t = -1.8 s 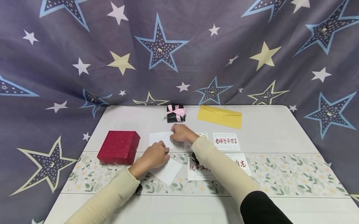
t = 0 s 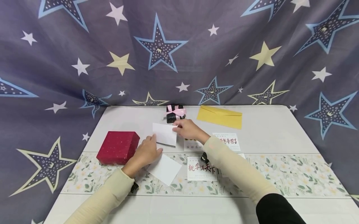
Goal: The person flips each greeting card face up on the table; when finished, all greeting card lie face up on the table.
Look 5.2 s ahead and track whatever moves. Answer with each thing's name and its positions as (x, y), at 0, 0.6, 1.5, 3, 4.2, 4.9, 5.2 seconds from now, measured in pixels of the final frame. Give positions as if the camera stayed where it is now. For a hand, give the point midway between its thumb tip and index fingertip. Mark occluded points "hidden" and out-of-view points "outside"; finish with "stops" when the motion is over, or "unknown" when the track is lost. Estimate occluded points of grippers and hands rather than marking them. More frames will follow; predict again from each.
white greeting card with pink carnations: (165, 134) (169, 134) (170, 132) (168, 139) stops
left hand: (155, 141) (154, 137) (155, 133) (157, 139) (158, 142) stops
right hand: (169, 129) (174, 127) (175, 127) (173, 135) (172, 139) stops

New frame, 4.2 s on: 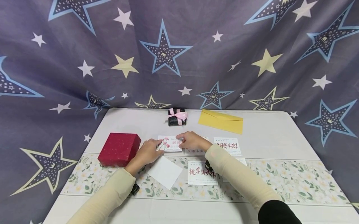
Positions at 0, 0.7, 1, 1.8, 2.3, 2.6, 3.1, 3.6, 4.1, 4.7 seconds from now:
white greeting card with red blossoms: (165, 172) (165, 172) (165, 172) (165, 172) (166, 172) (165, 172) (166, 172) (166, 172) (166, 173) (167, 165)
left hand: (159, 145) (159, 146) (160, 147) (160, 158) (152, 167) (153, 167) (154, 168) (154, 169) (151, 167) (151, 162)
right hand: (174, 141) (174, 142) (174, 141) (176, 146) (173, 162) (171, 169) (172, 171) (172, 170) (172, 169) (172, 160)

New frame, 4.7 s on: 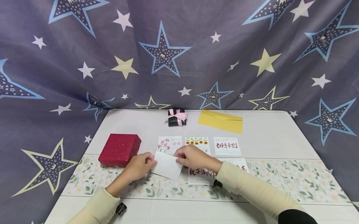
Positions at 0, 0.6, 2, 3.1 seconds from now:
white greeting card with red blossoms: (167, 166) (168, 160) (168, 155) (168, 170)
left hand: (151, 162) (151, 158) (153, 155) (157, 166)
right hand: (171, 160) (172, 155) (174, 150) (173, 165)

